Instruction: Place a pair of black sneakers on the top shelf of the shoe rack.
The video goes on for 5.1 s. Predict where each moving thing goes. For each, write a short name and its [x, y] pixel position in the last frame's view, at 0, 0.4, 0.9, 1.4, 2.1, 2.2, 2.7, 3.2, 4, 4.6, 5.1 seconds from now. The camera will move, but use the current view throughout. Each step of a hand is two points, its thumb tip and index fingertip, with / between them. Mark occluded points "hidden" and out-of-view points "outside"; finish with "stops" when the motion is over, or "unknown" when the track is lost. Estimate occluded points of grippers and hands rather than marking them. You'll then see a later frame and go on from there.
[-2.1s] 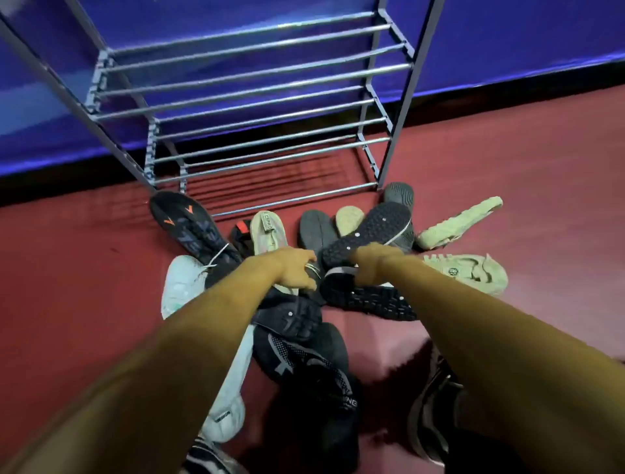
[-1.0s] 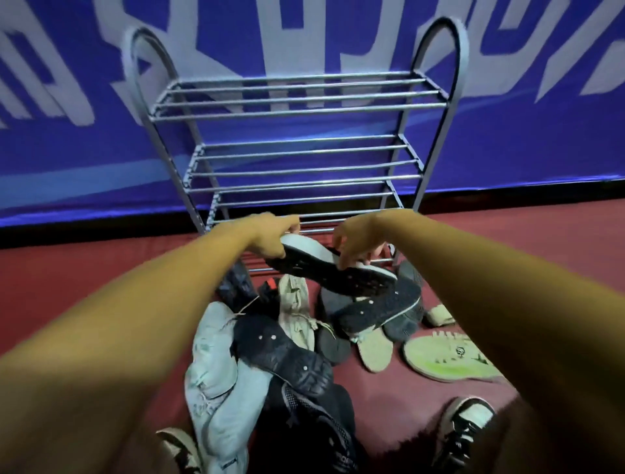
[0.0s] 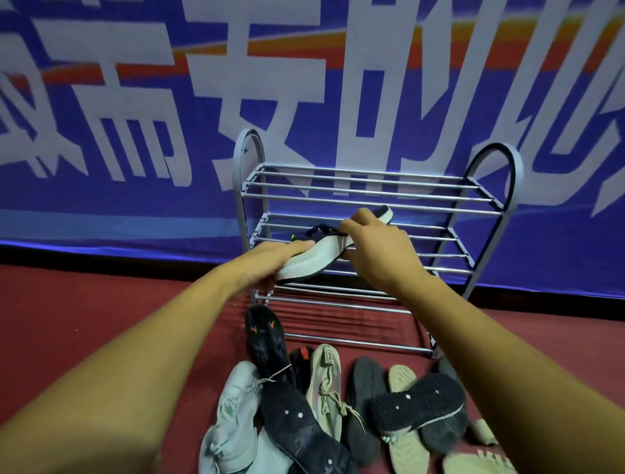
black sneaker with green accents and white sole: [327, 246] [312, 214] [290, 191] [276, 177] [266, 175] stops
black sneaker with green accents and white sole: [303, 430] [303, 430] [303, 430] [303, 430] [303, 430] [303, 430] [303, 430] [303, 430] [309, 431] [323, 415] [341, 327]
left hand: [317, 241]/[311, 261] [290, 223]/[293, 228] [272, 196]/[266, 198] [250, 195]/[252, 186] [260, 195]/[255, 178] [261, 195]/[257, 179] [289, 260]/[279, 238] [315, 361]/[318, 332] [289, 441]/[303, 412] [298, 413]/[303, 387] [312, 318]/[308, 285]
right hand: [343, 248]/[342, 228] [334, 224]/[336, 201] [286, 229]/[294, 204] [269, 210]/[283, 191] [273, 197]/[279, 187] [276, 200]/[281, 186] [299, 250]/[301, 234] [346, 347]/[344, 336] [313, 446]/[321, 437] [319, 413]/[335, 414] [334, 318]/[355, 318]

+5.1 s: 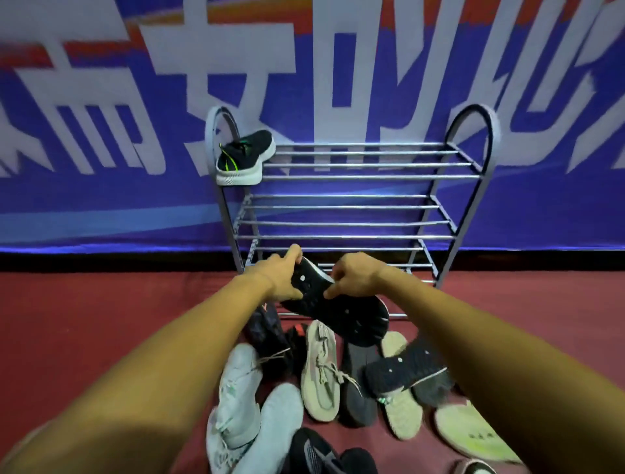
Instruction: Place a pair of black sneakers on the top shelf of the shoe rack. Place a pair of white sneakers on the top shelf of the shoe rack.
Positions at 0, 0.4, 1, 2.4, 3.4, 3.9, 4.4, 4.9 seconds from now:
black sneaker with green accents and white sole: [330, 301] [322, 253] [317, 180] [287, 154] stops
white sneaker with green tab and dark sole: [405, 370] [405, 370] [405, 370] [405, 370] [405, 370] [405, 370] [418, 359] [421, 347]
left hand: [301, 295]/[296, 263] [279, 241]/[257, 210] [276, 228]/[267, 227] [286, 180]/[268, 177] [333, 245]/[326, 245] [377, 330]/[369, 314] [389, 389]/[385, 353] [411, 377]/[398, 353]
right hand: [323, 293]/[343, 292] [333, 254]/[345, 243] [337, 188]/[328, 165] [290, 175]/[298, 167] [357, 249]/[361, 244] [415, 335]/[419, 336] [413, 386]/[410, 357] [432, 371]/[421, 341]

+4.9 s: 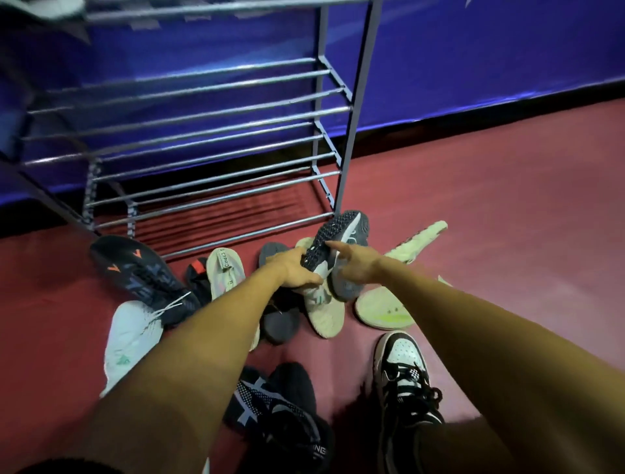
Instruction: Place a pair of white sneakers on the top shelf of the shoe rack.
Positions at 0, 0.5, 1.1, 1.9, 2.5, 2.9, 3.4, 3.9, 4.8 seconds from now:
white sneaker with green tab and dark sole: [330, 248] [268, 145] outside outside outside stops
white sneaker with green tab and dark sole: [132, 339] [132, 339] [132, 339] [132, 339] [132, 339] [132, 339] [132, 339] [132, 356] [152, 342]
left hand: [324, 283]/[309, 260] [269, 158]/[253, 158] [58, 16]/[103, 39] outside outside [122, 92]/[99, 59] [126, 283]/[133, 257] [119, 380]/[137, 356] [142, 343]/[139, 341]
right hand: [345, 270]/[331, 240] [284, 129]/[262, 92] outside [100, 34]/outside outside [153, 95]/[178, 76] [157, 253]/[173, 229] [155, 359]/[163, 353] [155, 373]/[171, 355]

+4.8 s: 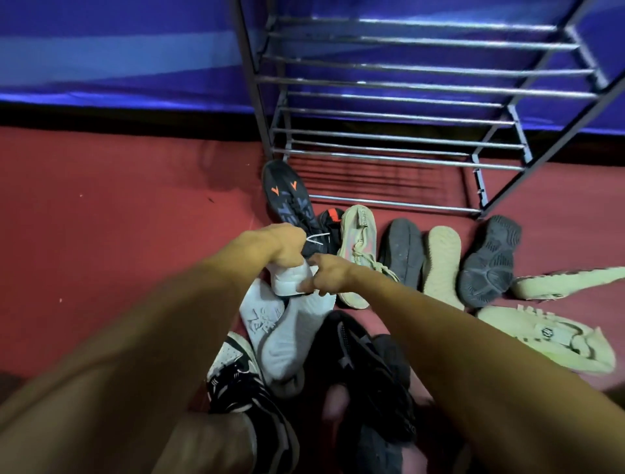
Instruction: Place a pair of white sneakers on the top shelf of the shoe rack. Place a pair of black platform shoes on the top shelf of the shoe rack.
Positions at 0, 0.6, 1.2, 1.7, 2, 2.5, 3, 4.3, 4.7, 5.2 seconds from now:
white sneaker with green tab and dark sole: [290, 266] [346, 224] [423, 150] [443, 120] [458, 90] outside outside outside stops
left hand: [296, 263]/[290, 260] [379, 202]/[362, 205] [474, 84]/[491, 85] [418, 148]/[411, 123] [418, 145]/[418, 141] [522, 9]/[502, 48] outside [490, 67]/[483, 30] [428, 223]/[426, 204] [373, 310]/[372, 290]
right hand: [298, 292]/[308, 283] [370, 245]/[377, 222] [464, 135]/[464, 140] [551, 0]/[545, 13] outside outside outside outside [463, 166]/[459, 172] [404, 306]/[409, 308]

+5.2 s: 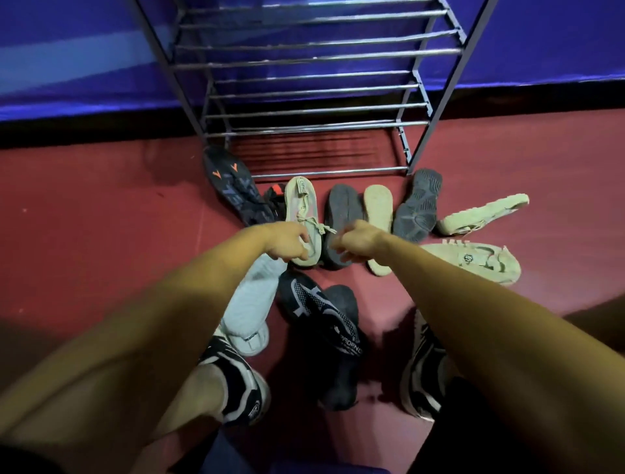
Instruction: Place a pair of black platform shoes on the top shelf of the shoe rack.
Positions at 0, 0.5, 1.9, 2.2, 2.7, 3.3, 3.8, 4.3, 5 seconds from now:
black platform shoe with lettered strap: [320, 315] [319, 311] [360, 80] [384, 37] [400, 62] outside outside outside outside
left hand: [307, 255]/[308, 241] [301, 318]/[314, 288] [319, 109]/[312, 106] [334, 80]/[330, 70] [361, 55]/[376, 4] outside outside outside outside
right hand: [333, 248]/[337, 249] [323, 318]/[322, 309] [398, 96]/[402, 83] [396, 53]/[412, 47] [416, 42]/[432, 48] outside outside outside outside

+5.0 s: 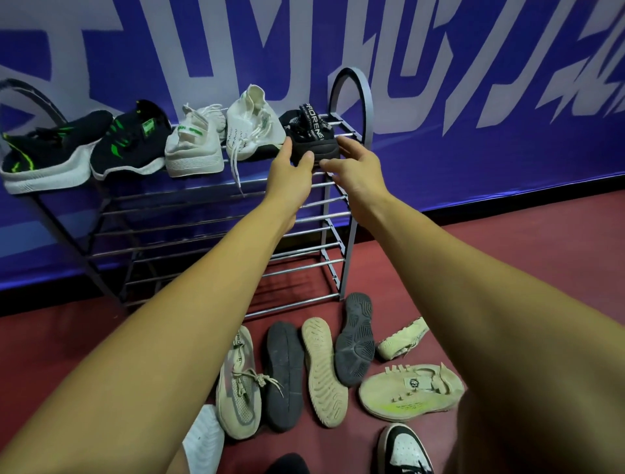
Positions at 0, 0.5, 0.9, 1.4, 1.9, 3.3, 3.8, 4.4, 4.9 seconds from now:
black platform shoe with lettered strap: [287, 464] [287, 464] [287, 464] [287, 464] outside [279, 413] [260, 309] [246, 263] [248, 250]
left hand: [309, 156]/[288, 136] [302, 175]/[282, 138] [283, 227]/[282, 198] [248, 372]/[258, 347] outside/[267, 473] [265, 395]/[260, 353] [246, 294]/[237, 241] [249, 275]/[221, 210] [234, 255]/[243, 229]
right hand: [325, 169]/[334, 144] [315, 162]/[330, 145] [311, 197]/[319, 177] [289, 350]/[287, 337] outside/[298, 457] [281, 391]/[290, 394] [253, 281]/[272, 278] [217, 225]/[238, 236] [225, 225]/[249, 248]

